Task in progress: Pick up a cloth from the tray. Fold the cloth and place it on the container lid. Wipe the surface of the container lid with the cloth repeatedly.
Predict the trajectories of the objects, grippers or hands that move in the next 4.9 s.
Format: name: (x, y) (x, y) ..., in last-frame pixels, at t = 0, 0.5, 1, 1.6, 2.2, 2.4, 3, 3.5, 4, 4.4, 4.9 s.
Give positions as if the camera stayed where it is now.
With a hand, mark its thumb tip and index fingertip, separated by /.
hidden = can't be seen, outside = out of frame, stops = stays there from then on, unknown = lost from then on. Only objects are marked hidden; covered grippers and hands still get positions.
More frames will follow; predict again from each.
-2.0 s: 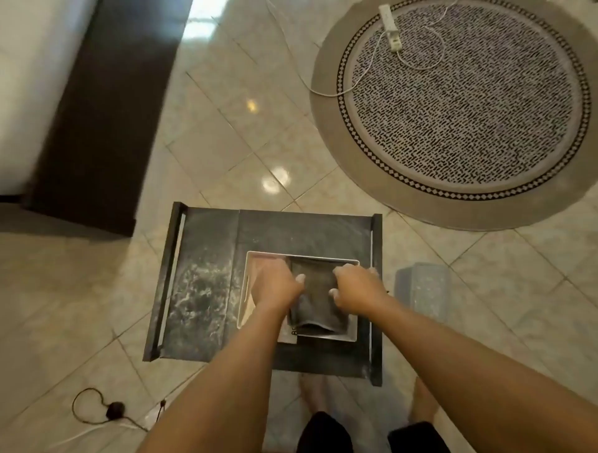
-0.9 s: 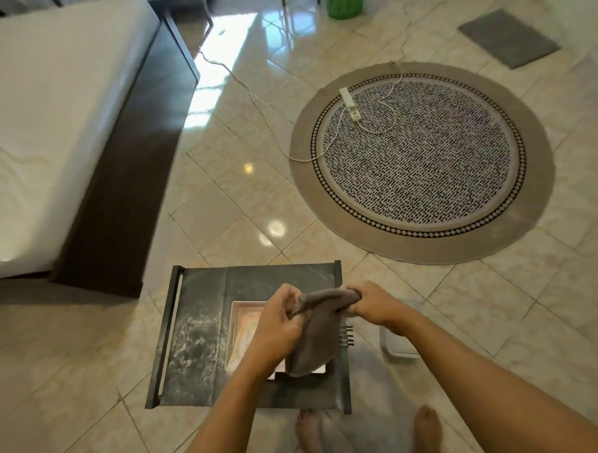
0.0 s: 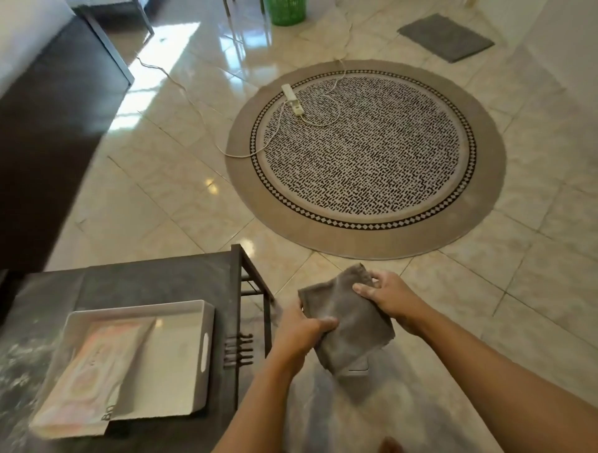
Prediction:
gray-brown cloth: (348, 319) (350, 356) outside (348, 370) (348, 369) (345, 386) (347, 386) (344, 378) (342, 382) (343, 384) (342, 379)
gray plastic container with lid: (354, 366) (354, 366) (354, 366) (349, 358) (344, 349) (346, 365) (347, 370) stops
left hand: (341, 320)/(325, 297) (329, 347)/(328, 343) outside/(332, 445) (334, 352)/(340, 346) (345, 340)/(347, 325) (368, 390)/(363, 357) (370, 385)/(367, 352) (366, 373)/(362, 342) (362, 376)/(355, 345) (366, 380)/(360, 348) (365, 374)/(358, 343)
right hand: (353, 285)/(350, 280) (371, 362)/(360, 327) outside/(391, 439) (373, 363)/(372, 348) (368, 357)/(367, 326) (374, 376)/(372, 344) (377, 382)/(371, 344) (376, 379)/(367, 340) stops

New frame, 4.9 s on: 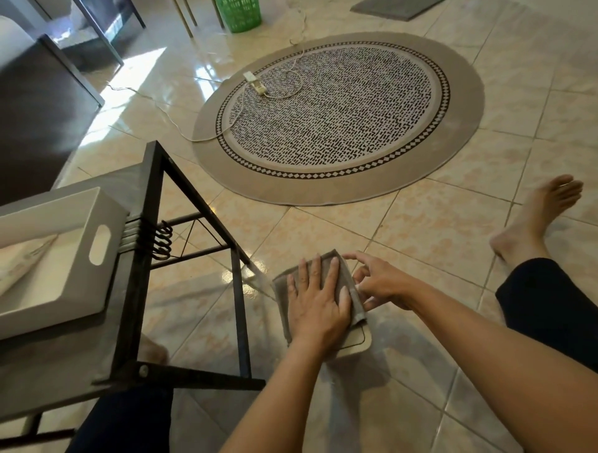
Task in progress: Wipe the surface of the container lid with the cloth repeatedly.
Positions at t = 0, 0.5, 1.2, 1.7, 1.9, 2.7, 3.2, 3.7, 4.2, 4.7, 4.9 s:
gray-brown cloth: (318, 299) (318, 327) (321, 316) (321, 321) (325, 318) (312, 296) (310, 309) (318, 331) (319, 330) (322, 322) (318, 322)
left hand: (344, 286)/(330, 253) (336, 318)/(317, 282) (346, 304)/(332, 269) (340, 310)/(323, 276) (352, 307)/(337, 271) (336, 283)/(324, 251) (321, 296)/(304, 266) (348, 322)/(332, 284) (350, 321)/(330, 283) (352, 311)/(338, 276) (343, 312)/(328, 276)

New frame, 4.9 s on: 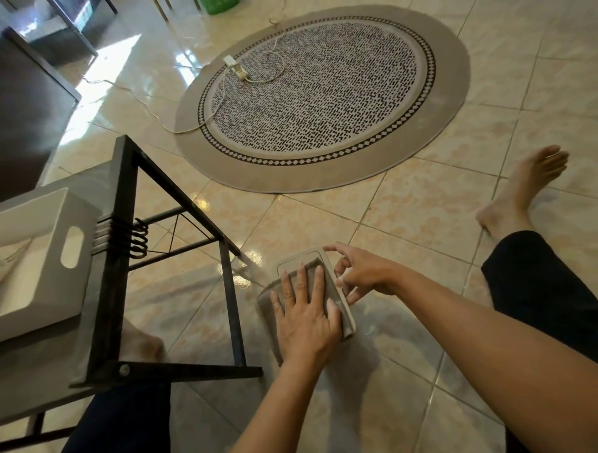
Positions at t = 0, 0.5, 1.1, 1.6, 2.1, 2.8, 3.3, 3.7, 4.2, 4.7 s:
gray-brown cloth: (305, 308) (304, 293) (302, 314) (288, 306) (304, 298) (293, 299) (303, 298) (302, 300) (277, 297) (297, 314)
gray plastic container with lid: (316, 299) (317, 299) (312, 297) (310, 289) (303, 297) (297, 297) (296, 300) stops
left hand: (329, 297)/(312, 263) (330, 278)/(316, 245) (329, 297)/(306, 265) (323, 308)/(320, 270) (339, 283)/(327, 249) (324, 287)/(306, 253) (330, 287)/(316, 253) (329, 288)/(317, 254) (300, 282)/(287, 253) (325, 300)/(311, 267)
right hand: (341, 283)/(321, 247) (342, 284)/(322, 247) (342, 289)/(332, 247) (343, 252)/(325, 241) (349, 273)/(327, 248) (340, 284)/(327, 259) (341, 280)/(323, 257) (341, 280)/(323, 258) (338, 281)/(324, 259) (338, 285)/(322, 259)

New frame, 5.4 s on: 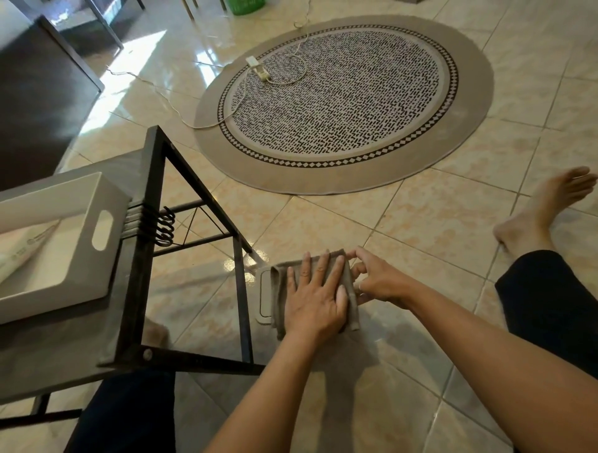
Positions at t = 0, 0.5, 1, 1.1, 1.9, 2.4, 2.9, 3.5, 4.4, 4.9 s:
gray-brown cloth: (314, 295) (276, 296) (309, 307) (313, 299) (301, 309) (300, 300) (314, 294) (304, 292) (312, 304) (313, 313)
gray plastic container with lid: (306, 293) (306, 295) (304, 299) (306, 295) (309, 288) (315, 291) (324, 300) (319, 301) stops
left hand: (342, 284)/(338, 250) (298, 279)/(288, 251) (338, 294)/(329, 261) (341, 286)/(333, 253) (329, 299)/(320, 265) (326, 285)/(312, 254) (336, 276)/(318, 247) (329, 277)/(316, 246) (340, 289)/(322, 256) (338, 299)/(323, 265)
right hand: (354, 289)/(340, 264) (351, 289)/(338, 258) (351, 288)/(336, 260) (351, 290)/(338, 259) (346, 253)/(341, 237) (346, 270)/(334, 259) (359, 288)/(351, 274) (345, 284)/(327, 249) stops

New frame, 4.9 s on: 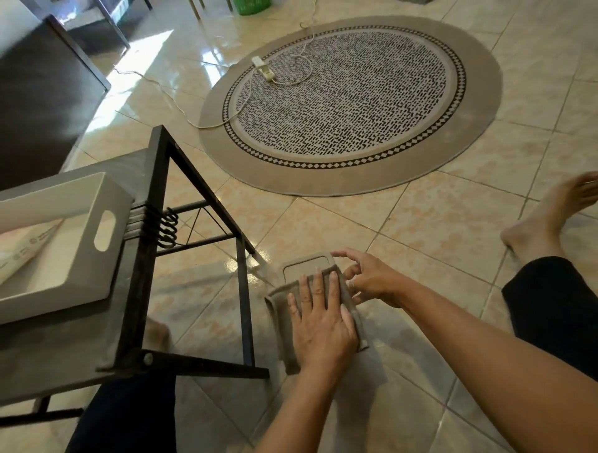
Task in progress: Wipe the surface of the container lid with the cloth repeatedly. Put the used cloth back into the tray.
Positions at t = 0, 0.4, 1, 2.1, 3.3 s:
gray-brown cloth: (316, 318) (294, 295) (311, 309) (291, 262) (34, 233)
left hand: (342, 304)/(327, 269) (308, 279)/(295, 249) (337, 291)/(322, 260) (282, 255)/(275, 251) (16, 239)/outside
right hand: (348, 289)/(330, 255) (342, 289)/(329, 256) (345, 291)/(329, 257) (305, 230)/(318, 213) (47, 217)/(43, 195)

